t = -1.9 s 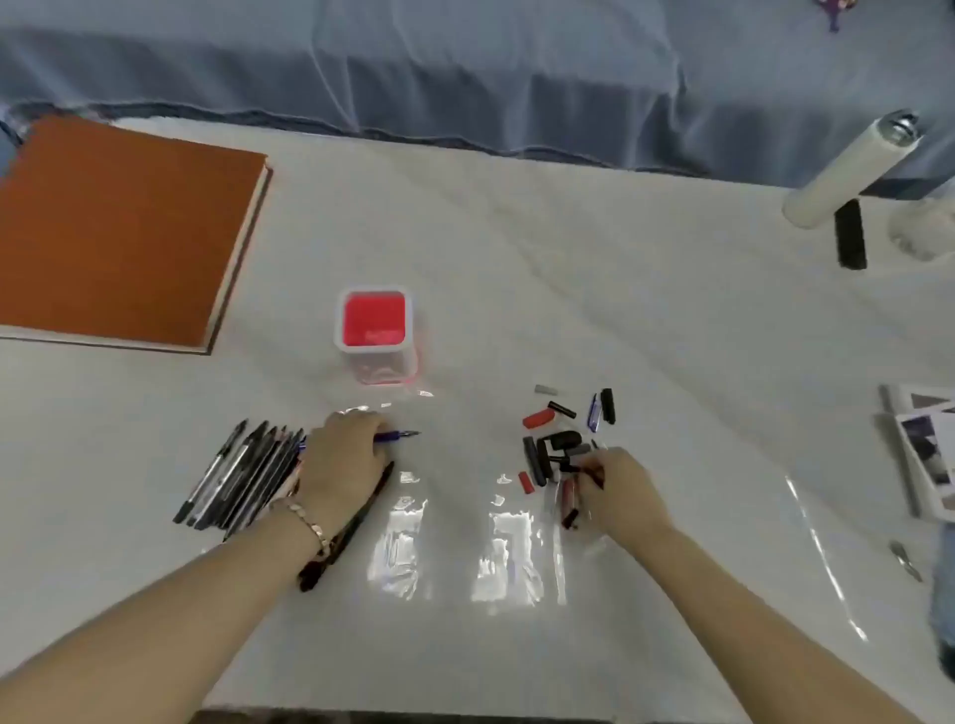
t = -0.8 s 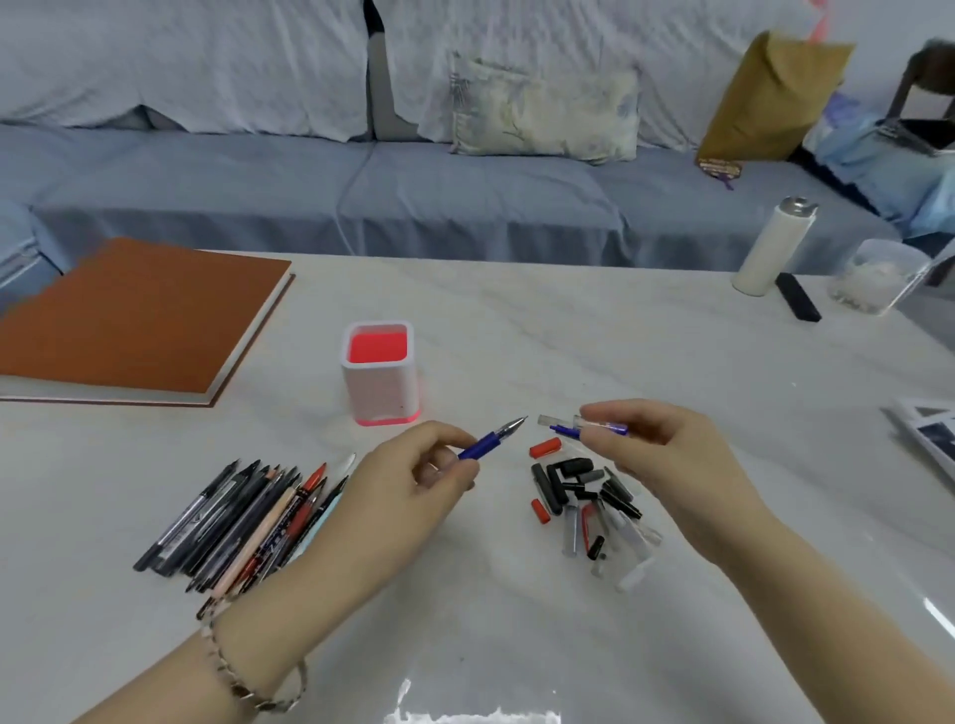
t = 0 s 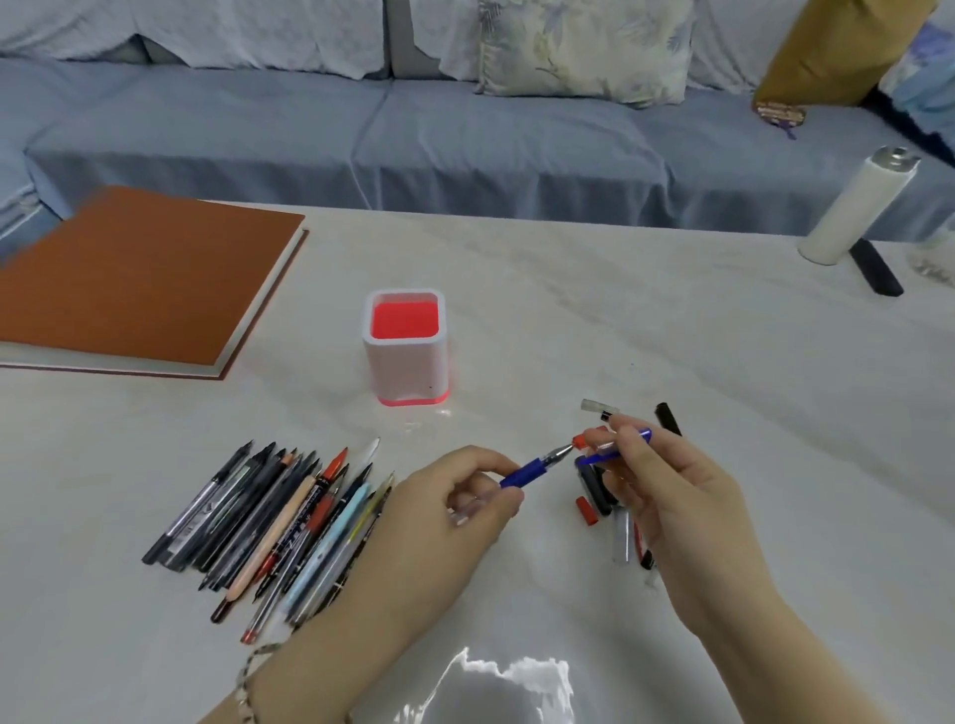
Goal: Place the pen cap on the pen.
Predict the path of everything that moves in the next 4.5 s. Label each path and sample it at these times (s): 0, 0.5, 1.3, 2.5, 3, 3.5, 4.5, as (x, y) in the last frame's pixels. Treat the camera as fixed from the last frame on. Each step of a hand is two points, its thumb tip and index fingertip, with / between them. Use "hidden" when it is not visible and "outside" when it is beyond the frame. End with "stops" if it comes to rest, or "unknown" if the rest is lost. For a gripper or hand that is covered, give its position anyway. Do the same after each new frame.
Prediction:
blue gel pen: (515, 481) (505, 529) (538, 543) (522, 535) stops
clear cap with blue clip: (616, 448) (581, 496) (585, 509) (517, 465) stops
gold gel pen: (358, 530) (358, 530) (358, 530) (460, 496) (467, 530) (518, 541) (521, 566)
clear cap with gold tint: hidden hidden hidden hidden (654, 496) (616, 496) (582, 527)
left hand: (519, 492)/(535, 473) (513, 531)/(529, 516) (530, 538)/(538, 591) (462, 486)/(462, 486) (478, 522)/(479, 526) (512, 552)/(520, 548) (525, 568)/(539, 609)
right hand: (614, 428)/(590, 429) (584, 479)/(562, 475) (571, 498)/(559, 495) (688, 506)/(668, 499) (654, 508)/(670, 523) (612, 494)/(590, 492) (548, 547)/(538, 546)

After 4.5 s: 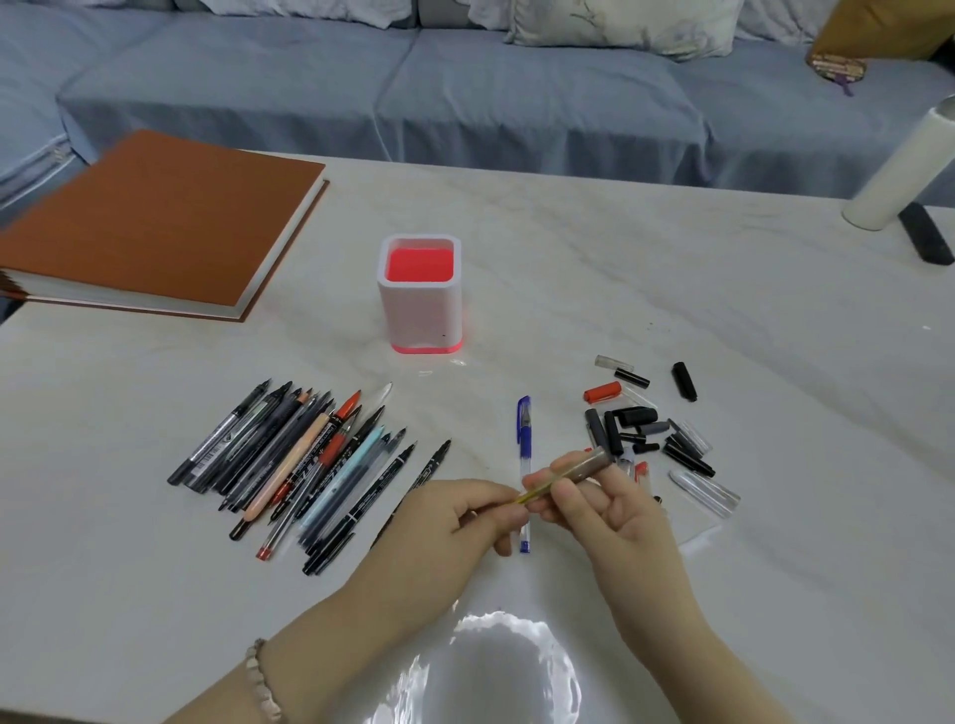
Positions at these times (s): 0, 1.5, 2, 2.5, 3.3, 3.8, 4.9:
gold gel pen: (522, 499) (545, 491) stops
clear cap with gold tint: (585, 466) (548, 427) stops
black twin-tip marker: (418, 481) (496, 460) (506, 461) (532, 472) (512, 480) (510, 476) (540, 491)
small black cap: hidden (633, 426) (601, 437) (588, 426) (657, 441) (651, 446) (651, 446)
short black marker cap: hidden hidden hidden hidden hidden (682, 472) (594, 472)
left hand: (526, 501)/(537, 539) (498, 477)/(508, 460) (501, 481)/(520, 462) (523, 492)/(551, 481) (499, 491)/(525, 502) (506, 482)/(530, 482) (532, 491)/(556, 497)
right hand: (550, 484)/(540, 480) (637, 421)/(624, 424) (597, 422)/(587, 433) (589, 415)/(580, 407) (659, 427)/(648, 422) (655, 467)/(655, 434) (581, 469)/(569, 477)

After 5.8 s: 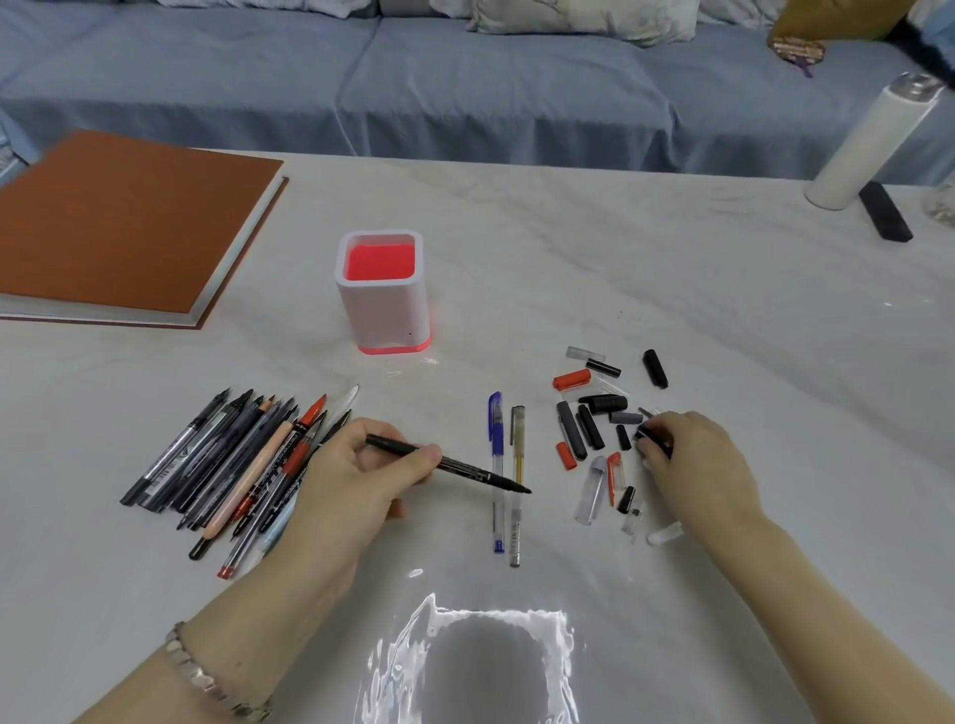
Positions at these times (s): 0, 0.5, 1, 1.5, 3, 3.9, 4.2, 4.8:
black twin-tip marker: (445, 464) (473, 450) (494, 470) (497, 488) (482, 454) (508, 457) (499, 475) (508, 501)
short black marker cap: (382, 443) hidden hidden hidden hidden (454, 487) (436, 505) (453, 522)
black cap with clip: (655, 439) (653, 432) (632, 424) (600, 440) (627, 441) hidden hidden hidden
black cap with clip: hidden hidden hidden hidden hidden (635, 416) (624, 443) (566, 486)
left hand: (437, 444)/(411, 435) (443, 443)/(466, 459) (455, 469)/(484, 493) (464, 487)/(493, 496) (476, 460)/(488, 475) (497, 467)/(510, 472) (495, 483)/(513, 479) (529, 509)/(541, 485)
right hand: (647, 434)/(643, 429) (643, 426)/(621, 420) (625, 417)/(594, 419) (593, 439)/(561, 433) (628, 427)/(635, 436) (625, 433)/(617, 411) (610, 448)/(602, 426) (559, 485)/(551, 482)

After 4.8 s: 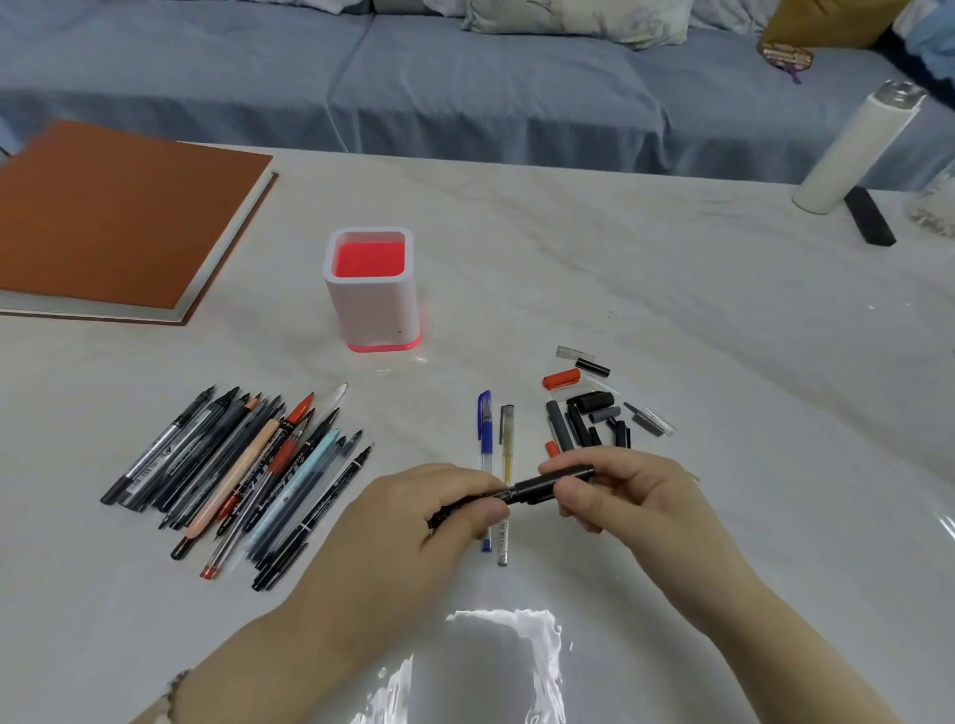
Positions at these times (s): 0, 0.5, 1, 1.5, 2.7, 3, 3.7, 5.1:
black twin-tip marker: (492, 499) (450, 495) (439, 482) (465, 480) (482, 475) (446, 478) (454, 476) (454, 476)
short black marker cap: (437, 519) (391, 525) (386, 515) (408, 520) (462, 548) (442, 548) (470, 545) (470, 545)
black cap with clip: (552, 484) (631, 454) hidden hidden hidden (634, 461) stops
long black marker cap: (577, 427) (577, 427) (569, 417) (588, 413) (516, 406) (462, 414) (449, 424) (449, 424)
black twin-tip marker: (313, 515) (313, 515) (313, 515) (313, 515) (348, 493) (357, 487) (417, 470) (483, 491)
black marker cap: hidden hidden hidden hidden hidden hidden (585, 437) (531, 455)
left hand: (515, 507)/(528, 483) (448, 498)/(465, 511) (445, 486)/(460, 493) (470, 488)/(484, 493) (383, 468)/(391, 456) (314, 580)/(334, 534) (418, 476)/(442, 465) (475, 498)/(512, 502)
right hand: (546, 484)/(537, 480) (621, 426)/(616, 423) (573, 412)/(589, 432) (593, 412)/(569, 405) (516, 398)/(525, 375) (442, 449)/(442, 422) (592, 427)/(600, 436) (524, 457)/(500, 463)

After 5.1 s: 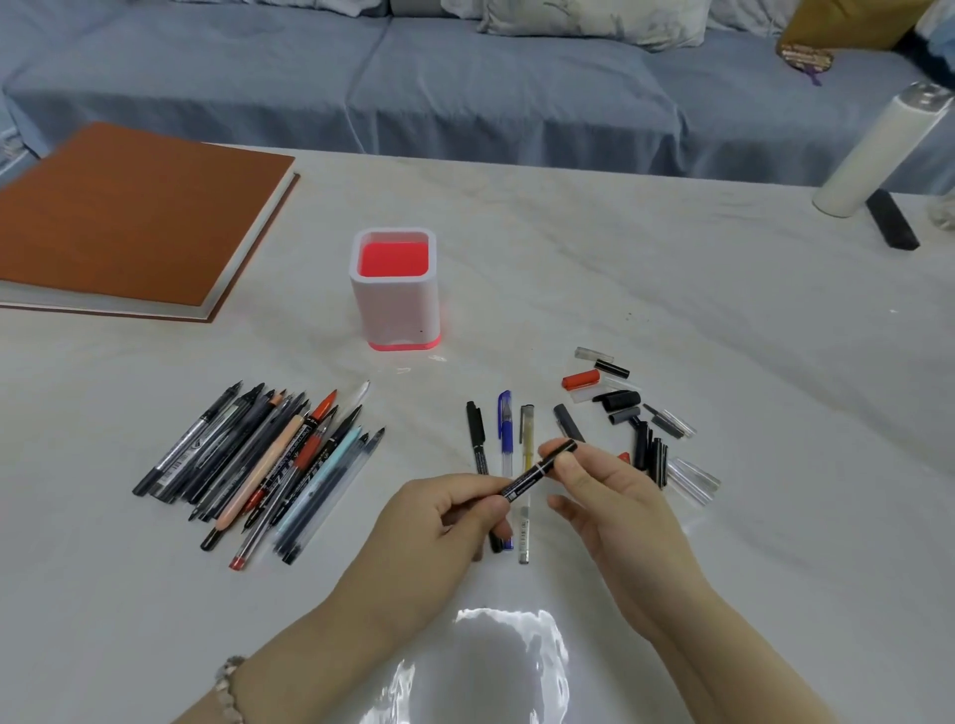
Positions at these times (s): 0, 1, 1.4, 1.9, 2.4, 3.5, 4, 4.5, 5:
black twin-tip marker: (515, 488) (517, 418) (455, 453) stops
black marker cap: (560, 454) (578, 450) (479, 510) stops
frosted clear pen: (340, 485) (340, 485) (355, 471) (429, 460) (456, 467) (484, 504) (505, 496) (506, 484) (534, 497)
clear pen cap: hidden hidden (642, 521) (642, 521) (632, 492) (560, 458) (563, 463) (557, 458) (566, 422)
dark gray gel pen: (316, 502) (316, 502) (316, 502) (316, 502) (316, 502) (316, 502) (316, 502) (316, 502) (363, 493)
left hand: (502, 495)/(540, 500) (354, 484)/(359, 463) (350, 521)/(347, 523) (417, 468)/(421, 480) (438, 475)/(453, 480) (495, 504)/(502, 489) (511, 508)/(516, 503) (509, 495)/(504, 497) (363, 490)/(367, 480)
right hand: (550, 456)/(527, 461) (539, 446)/(545, 441) (457, 499)/(459, 496) (635, 501)/(643, 485) (621, 499)/(624, 478) (542, 466)/(536, 450) (559, 464)/(527, 480) (542, 455)/(512, 472) (544, 442)/(544, 449)

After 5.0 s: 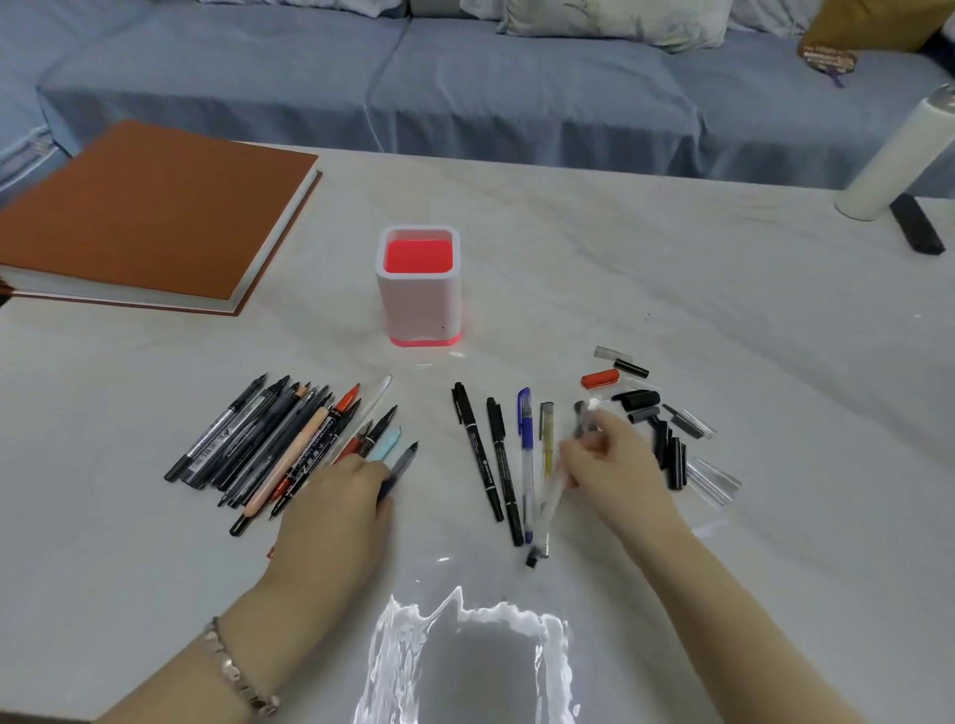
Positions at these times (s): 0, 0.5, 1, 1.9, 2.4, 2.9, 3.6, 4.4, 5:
frosted clear pen: (555, 493) (538, 474) stops
clear pen cap: (586, 419) (536, 413) stops
dark gray gel pen: (388, 484) (468, 461) (514, 470) (490, 460) (484, 463) (526, 452) (523, 490) (537, 484) (555, 486)
frosted translucent cap: hidden (609, 392) (609, 392) (609, 392) (628, 387) (630, 434) (615, 476) (605, 472) (572, 406)
clear cap with black clip: (688, 421) (688, 421) (685, 422) (645, 417) stops
left hand: (387, 482)/(390, 473) (468, 453)/(480, 445) (513, 463)/(534, 473) (493, 459)/(514, 463) (488, 463)/(510, 464) (533, 469)/(563, 456) (532, 507)/(543, 488) (524, 494)/(544, 508) (357, 522)/(373, 500)
right hand: (565, 439)/(565, 445) (662, 444)/(648, 429) (714, 428)/(685, 408) (638, 378)/(635, 376) (632, 385)/(624, 391) (611, 445)/(613, 424) (592, 488)/(567, 462) (571, 494)/(561, 470) (540, 408)/(541, 421)

